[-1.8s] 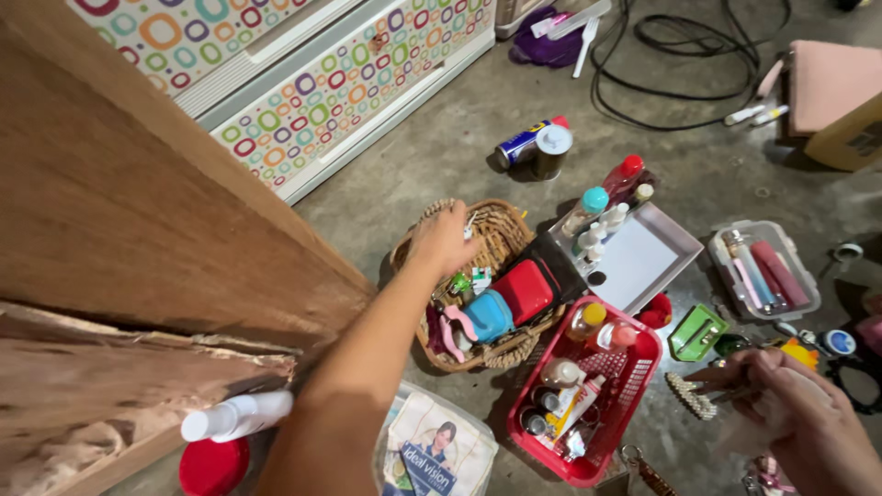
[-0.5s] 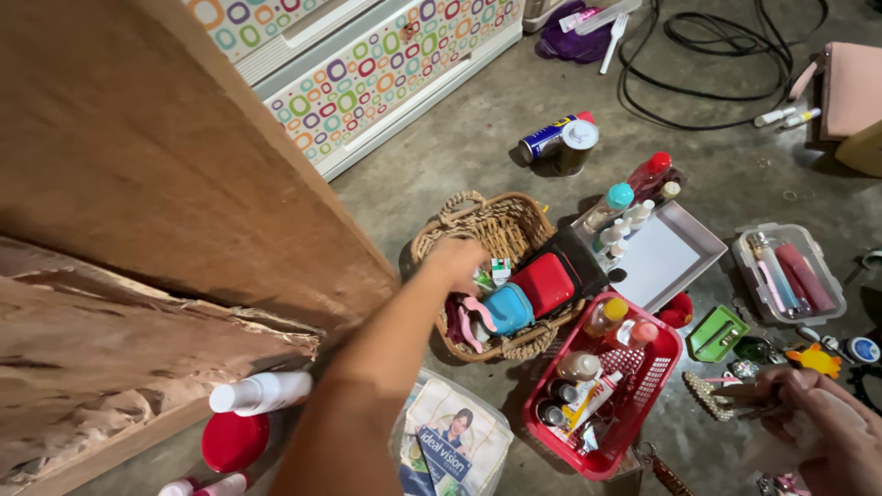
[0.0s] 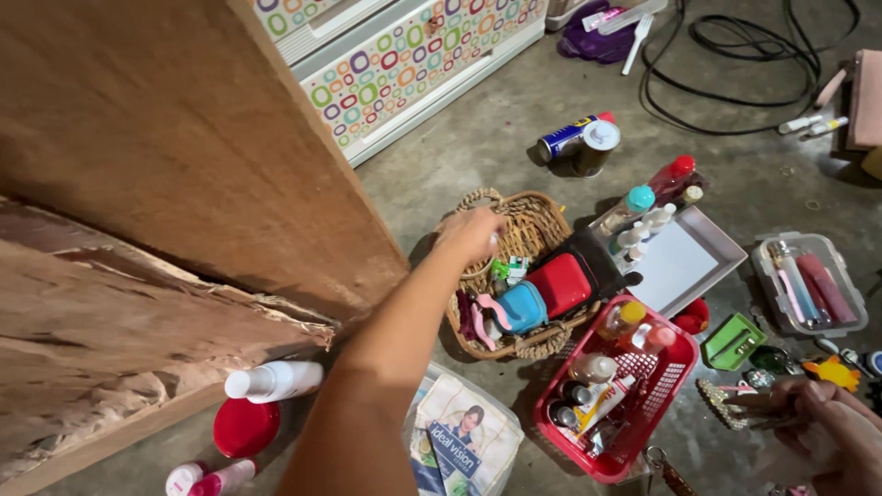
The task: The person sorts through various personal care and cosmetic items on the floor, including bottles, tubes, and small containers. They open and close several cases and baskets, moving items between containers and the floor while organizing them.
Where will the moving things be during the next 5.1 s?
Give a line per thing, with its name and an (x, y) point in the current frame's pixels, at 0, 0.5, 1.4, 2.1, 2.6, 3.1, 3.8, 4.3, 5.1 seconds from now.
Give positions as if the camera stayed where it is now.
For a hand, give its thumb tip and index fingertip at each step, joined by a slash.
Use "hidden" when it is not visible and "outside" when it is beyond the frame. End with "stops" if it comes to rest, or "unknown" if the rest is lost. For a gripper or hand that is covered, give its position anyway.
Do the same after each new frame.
slim blue spray tube: (790, 292) (790, 292) (790, 292) hidden hidden (782, 290) (814, 342) (828, 349) (788, 335)
crumpled white wipe: (813, 444) (790, 443) hidden hidden hidden (807, 320) (853, 336) (864, 330) (834, 356)
small white patterned trinket: (493, 240) (505, 234) (533, 221) (688, 247) (697, 253) (698, 253) (725, 286) (734, 273) (721, 251)
slim gold cosmetic tube: (755, 404) (742, 399) hidden (777, 259) (769, 258) (788, 263) stops
left hand: (492, 251)/(499, 234) (494, 278)/(501, 269) (557, 229)/(552, 215) (714, 268)/(710, 249) (716, 274)/(712, 251) (732, 275)/(726, 256) (775, 315)/(793, 274) (799, 308)/(801, 272) (794, 257)/(798, 261)
right hand: (815, 390)/(805, 414) (797, 386)/(781, 393) (859, 398)/(867, 393) (780, 269)/(798, 267) (771, 269)/(790, 265) (753, 299)/(756, 280) (792, 320)/(820, 318) (823, 307)/(814, 303) (798, 320)/(735, 303)

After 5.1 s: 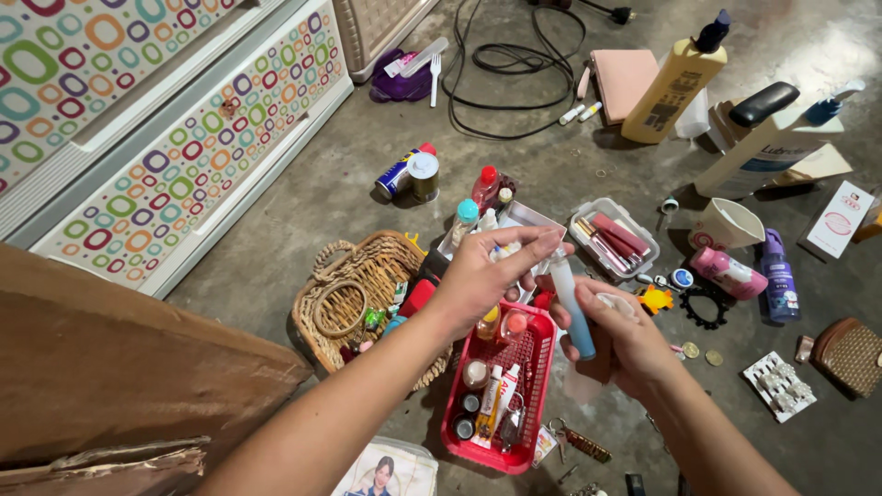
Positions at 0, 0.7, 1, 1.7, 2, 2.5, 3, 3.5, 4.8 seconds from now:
slim blue spray tube: (571, 306) (579, 310) (589, 313) (625, 336) (626, 328) (603, 315) (602, 338) (609, 249) (597, 248)
crumpled white wipe: (616, 306) (633, 339) (644, 343) (683, 363) (681, 360) (654, 344) (653, 360) (627, 267) (657, 350)
small white patterned trinket: (507, 251) (508, 271) (509, 279) (573, 307) (570, 309) (512, 293) (468, 281) (434, 272) hidden
left hand: (551, 241)/(565, 239) (496, 184)/(504, 189) (547, 238)/(562, 237) (610, 268)/(630, 272) (603, 264)/(626, 272) (581, 280)/(595, 255) (576, 298)/(584, 292) (436, 231)/(453, 240) (347, 284)/(348, 283)
right hand: (582, 286)/(543, 286) (581, 321)/(573, 304) (590, 328)/(584, 310) (626, 337)/(613, 313) (628, 340)/(615, 313) (607, 327)/(595, 301) (605, 341)/(586, 321) (610, 265)/(611, 259) (629, 290)/(620, 285)

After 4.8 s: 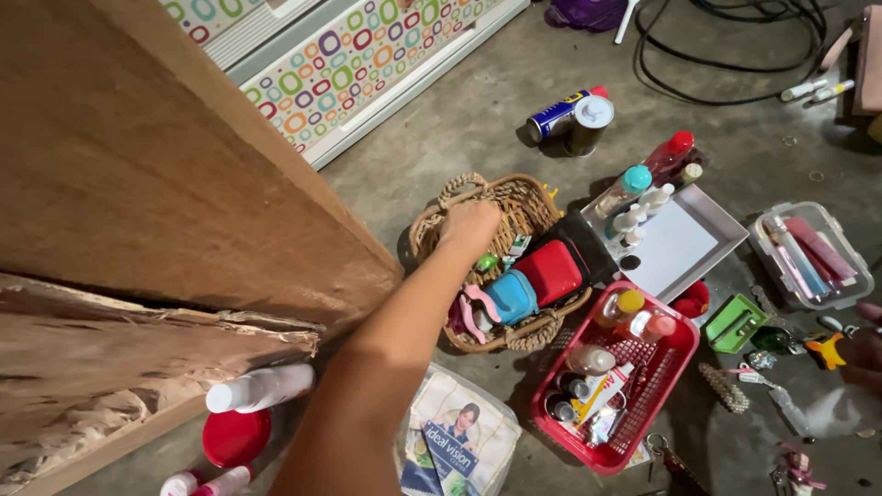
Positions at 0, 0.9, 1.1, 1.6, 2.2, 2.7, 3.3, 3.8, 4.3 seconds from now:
pink curved clip: (477, 311) (477, 311) (477, 311) (477, 311) (477, 311) (476, 310) (497, 249) (523, 224) (507, 226)
small green and white packet: (515, 249) (514, 233) (515, 240) (586, 275) (594, 354) (601, 424) stops
crumpled white wipe: (841, 411) (760, 429) (713, 437) (677, 431) (642, 425) (673, 430) (689, 429) (713, 439) (714, 443)
left hand: (485, 221)/(486, 220) (505, 242)/(506, 221) (501, 243)/(499, 234) (585, 306)/(585, 279) (516, 266)/(493, 273) (475, 339)/(453, 309) (485, 224)/(468, 249) (516, 214)/(500, 219) (475, 295)/(453, 300)
right hand: (831, 329)/(815, 318) (773, 333)/(744, 337) (727, 369)/(703, 363) (740, 395)/(707, 392) (611, 410)/(628, 395) (637, 410)/(641, 413) (655, 409)/(649, 418) (677, 415)/(671, 417) (677, 417)/(674, 424)

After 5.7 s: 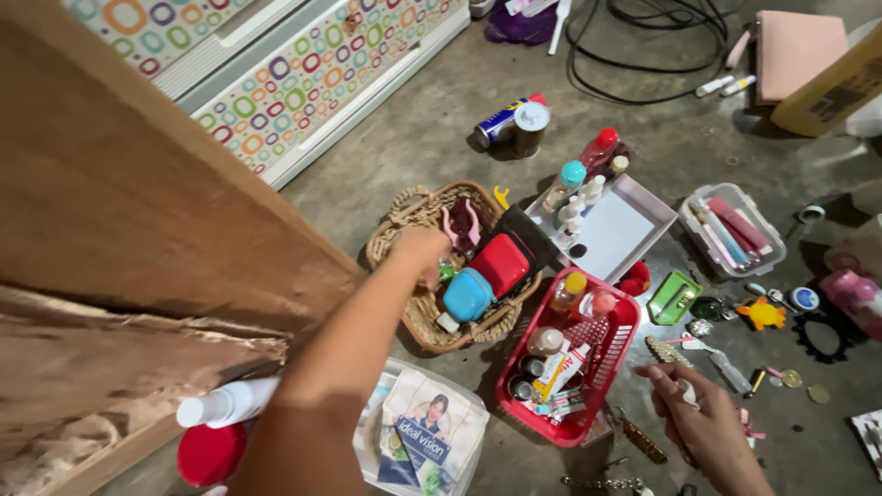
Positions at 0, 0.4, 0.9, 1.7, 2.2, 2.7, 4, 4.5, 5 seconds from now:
small shiny green trinket: (446, 271) (452, 260) (446, 274) (435, 296) stops
bunch of keys: hidden hidden hidden (625, 395) (610, 371) (623, 373) hidden (656, 409) (656, 409)
crumpled white wipe: (686, 393) (682, 392) (669, 391) (670, 378) (673, 359) (687, 367) (669, 399) (667, 362) (649, 308)
small white patterned trinket: hidden hidden hidden hidden (498, 280) (417, 240) (419, 257) stops
left hand: (426, 282)/(437, 261) (444, 270)/(437, 259) (439, 281)/(420, 292) (486, 249)/(473, 253) (499, 267)/(519, 267) (422, 253)/(418, 235) (416, 268)/(415, 245) (407, 267)/(408, 245) (382, 459)/(422, 394)
right hand: (653, 371)/(639, 378) (650, 370)/(633, 376) (637, 371)/(623, 376) (643, 363)/(626, 367) (639, 343)/(631, 345) (649, 351)/(643, 353) (678, 415)/(669, 392) (661, 380)/(657, 358) (619, 296)/(615, 287)

